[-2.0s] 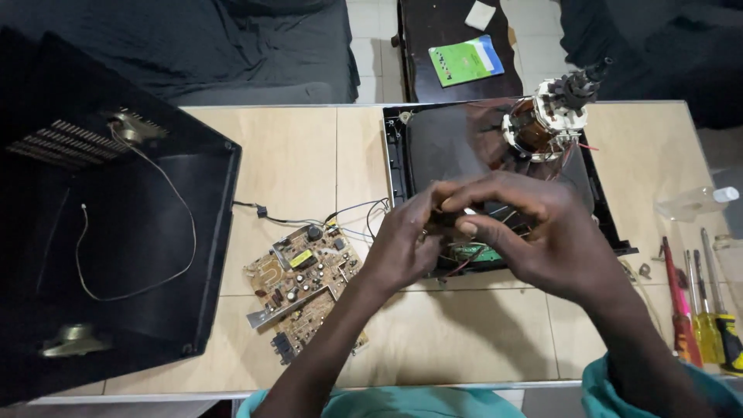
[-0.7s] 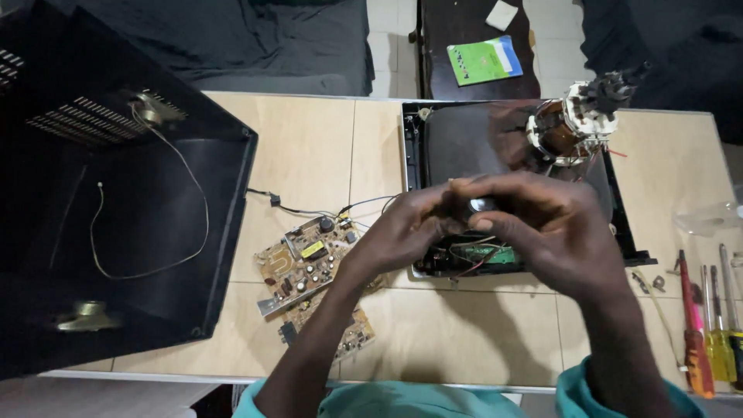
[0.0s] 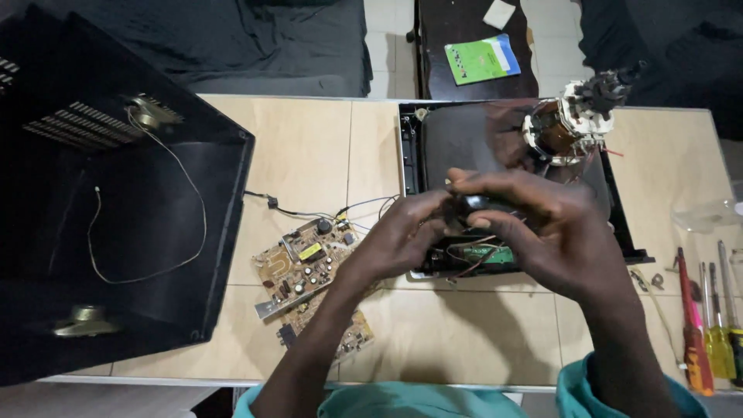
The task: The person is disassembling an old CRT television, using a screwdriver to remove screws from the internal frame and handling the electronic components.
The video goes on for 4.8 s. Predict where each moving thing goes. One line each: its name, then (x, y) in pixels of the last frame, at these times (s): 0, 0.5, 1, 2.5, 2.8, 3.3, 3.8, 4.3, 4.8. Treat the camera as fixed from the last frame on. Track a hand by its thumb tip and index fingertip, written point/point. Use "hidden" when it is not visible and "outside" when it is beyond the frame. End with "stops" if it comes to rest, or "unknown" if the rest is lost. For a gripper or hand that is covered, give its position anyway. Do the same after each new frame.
black-handled screwdriver: (469, 206) (476, 208) (463, 222) (465, 220) (465, 221) (482, 229) (485, 203) stops
left hand: (441, 217)/(466, 217) (476, 239)/(445, 214) (478, 227)/(445, 220) (447, 236)/(461, 232) (474, 241)/(442, 223) (471, 237)/(465, 218) (475, 232)/(470, 208) (463, 227)/(478, 196) (463, 238)/(482, 207)
right hand: (477, 224)/(462, 187) (464, 222)/(474, 186) (456, 225)/(466, 199) (476, 239)/(466, 203) (443, 241)/(482, 235) (458, 226)/(482, 213) (469, 215)/(495, 180) (495, 222)/(484, 191) (468, 237)/(488, 176)

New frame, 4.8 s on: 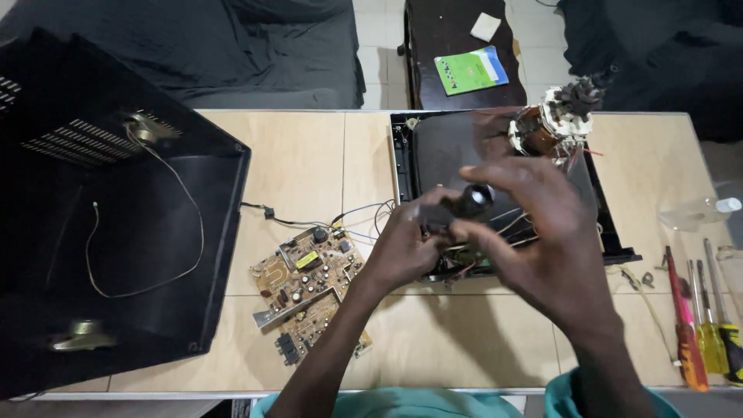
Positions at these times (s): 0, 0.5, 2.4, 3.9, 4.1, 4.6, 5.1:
black-handled screwdriver: (469, 203) (481, 206) outside hidden (479, 68) (434, 61) (430, 65)
left hand: (452, 236)/(470, 206) (436, 234)/(447, 211) (514, 363)/(517, 359) (391, 183)/(387, 172) (394, 135)/(391, 107) (402, 137)/(407, 121) (400, 139)/(406, 123)
right hand: (456, 232)/(471, 173) (460, 215)/(469, 184) outside unknown

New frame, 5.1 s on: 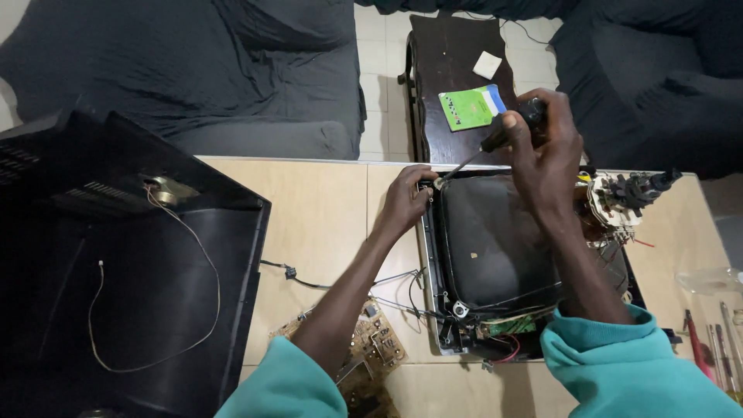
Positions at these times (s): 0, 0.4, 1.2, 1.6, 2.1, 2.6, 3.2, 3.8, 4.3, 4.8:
black-handled screwdriver: (489, 143) (488, 140) (465, 128) (457, 144) (461, 141) (478, 133) (470, 139) (486, 135) (475, 144) (459, 133)
left hand: (430, 193)/(437, 177) (430, 192)/(439, 176) (428, 189)/(438, 174) (429, 188)/(438, 175) (463, 168)/(467, 138) (472, 152)/(489, 139) (470, 150)/(490, 145) (470, 163)/(489, 141) (429, 198)/(444, 174) (452, 157)/(466, 150)
right hand: (513, 110)/(526, 97) (503, 109)/(516, 91) (489, 126)/(465, 111) (449, 133)/(469, 120) (483, 132)/(469, 137) (478, 130)/(503, 112) (501, 142)/(463, 139) (478, 135)/(498, 139) (526, 130)/(471, 146) (458, 144)/(463, 110)

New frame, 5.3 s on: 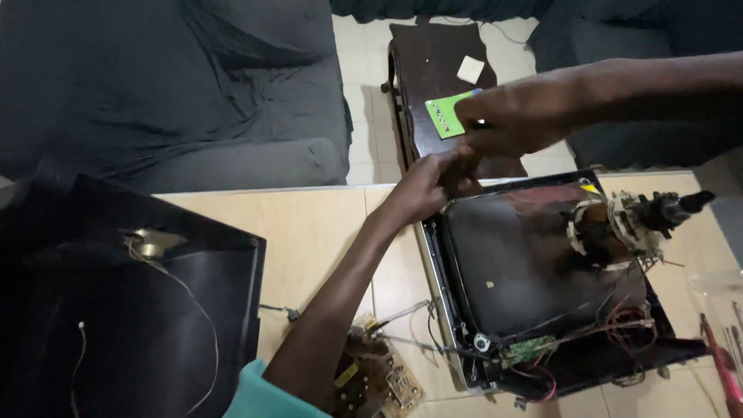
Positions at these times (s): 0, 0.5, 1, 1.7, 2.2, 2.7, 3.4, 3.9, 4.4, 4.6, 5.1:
black-handled screwdriver: (469, 151) (473, 150) (466, 163) (470, 154) (475, 163) (484, 154) (470, 164) (474, 165) (484, 157) (485, 153) (480, 157)
left hand: (464, 181)/(483, 162) (484, 174)/(478, 153) (469, 178)/(490, 160) (473, 173)/(489, 128) (477, 178)/(492, 158) (472, 180)/(478, 156) (463, 183)/(480, 169) (447, 195)/(474, 188) (442, 201)/(472, 197) (446, 204)/(472, 199) (439, 200)/(469, 199)
right hand: (468, 148)/(491, 146) (489, 149)/(464, 138) (504, 169)/(467, 158) (515, 165)/(476, 167) (511, 161)/(479, 162) (495, 144)/(523, 138) (482, 151)/(497, 153) (480, 146)/(494, 153) (520, 148)/(486, 139) (485, 174)/(493, 128) (479, 140)/(512, 139)

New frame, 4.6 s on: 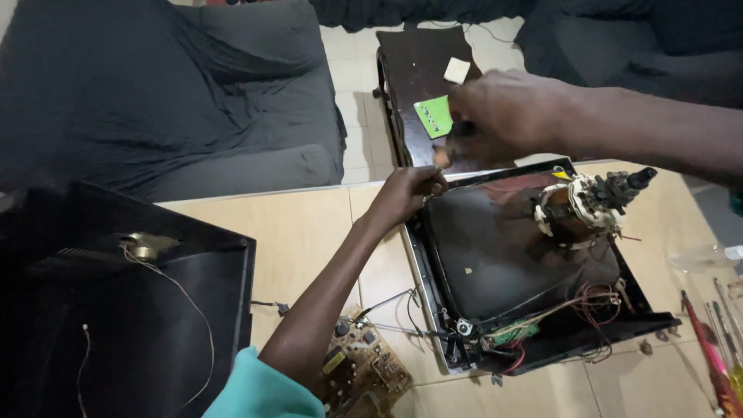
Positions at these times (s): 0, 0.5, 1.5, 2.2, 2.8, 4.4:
black-handled screwdriver: (450, 146) (446, 150) (463, 167) (444, 150) (448, 153) outside
left hand: (422, 198)/(446, 191) (416, 194)/(443, 191) (412, 203)/(441, 197) (429, 196)/(437, 194) (408, 205)/(437, 199) (421, 167)/(416, 175)
right hand: (444, 163)/(452, 122) (437, 132)/(467, 130) (442, 157)/(470, 129) (455, 142)/(444, 144) (445, 141)/(455, 134) outside

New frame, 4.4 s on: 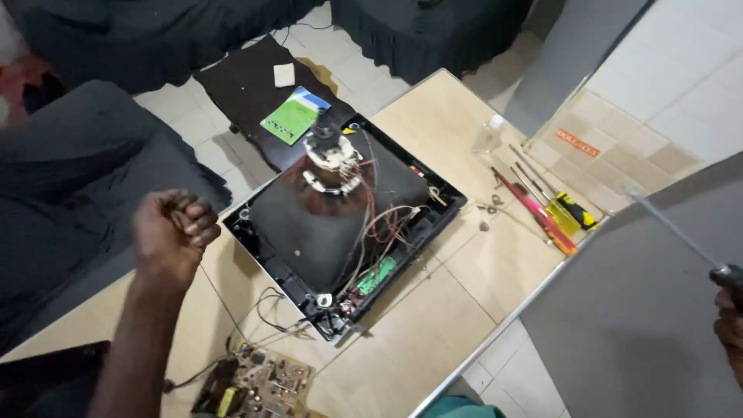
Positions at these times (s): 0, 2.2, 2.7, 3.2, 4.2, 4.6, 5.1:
black-handled screwdriver: (717, 269) (492, 259) (489, 276) (499, 269) hidden hidden hidden
brown circuit board: (253, 392) (253, 392) outside outside outside stops
left hand: (181, 198)/(175, 207) outside outside outside (286, 368)/(285, 354) (291, 274)/(280, 262) (279, 246)/(286, 252)
right hand: (737, 321)/(721, 277) (511, 237)/(492, 229) (515, 266)/(493, 253) (528, 275)/(508, 257) (401, 151)/(368, 104) (335, 177)/(313, 118) (325, 165)/(327, 145)

